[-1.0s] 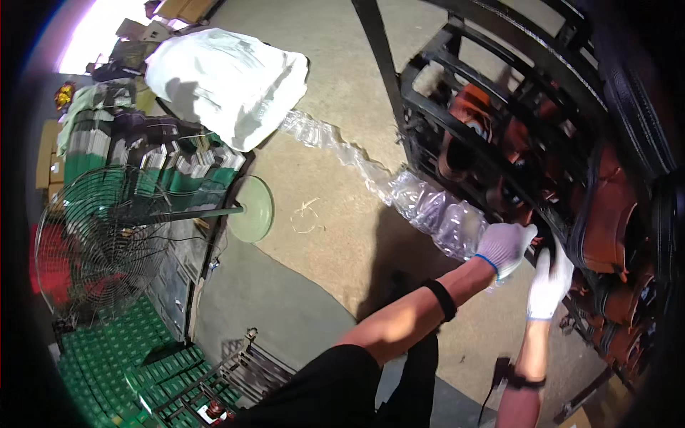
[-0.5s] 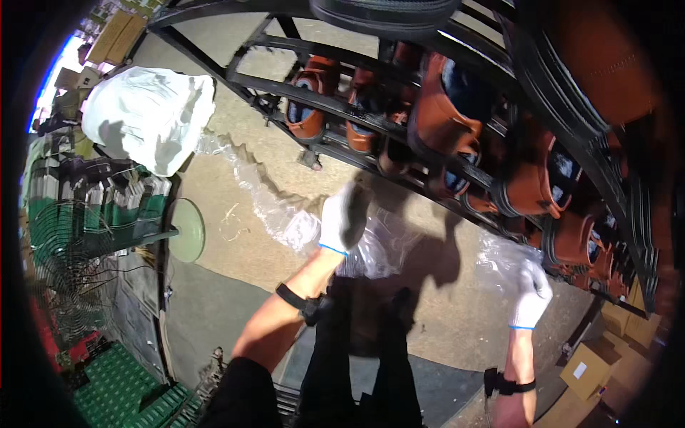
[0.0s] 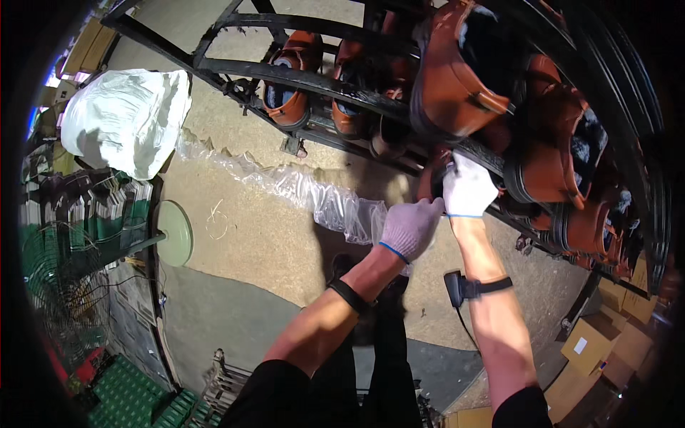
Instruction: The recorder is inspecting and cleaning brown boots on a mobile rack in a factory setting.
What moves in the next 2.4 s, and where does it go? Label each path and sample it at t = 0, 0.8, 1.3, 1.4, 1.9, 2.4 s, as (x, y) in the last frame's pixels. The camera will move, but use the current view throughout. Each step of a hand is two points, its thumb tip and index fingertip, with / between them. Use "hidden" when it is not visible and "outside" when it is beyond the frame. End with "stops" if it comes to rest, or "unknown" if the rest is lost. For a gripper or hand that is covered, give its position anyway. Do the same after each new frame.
long clear plastic strip: (305, 193) (323, 219) (359, 202) (340, 199) (302, 212) (342, 227)
small clear plastic piece: hidden (460, 269) (503, 227) (477, 216) hidden hidden
left hand: (430, 215)/(432, 210) (434, 250)/(430, 239) (469, 225)/(472, 216) (463, 235)/(464, 228) (467, 222)/(465, 214) (461, 264)/(459, 248)
right hand: (457, 171)/(454, 156) (483, 257)/(480, 242) (520, 234)/(520, 224) (499, 208)/(497, 200) (482, 204)/(485, 187) (528, 281)/(525, 273)

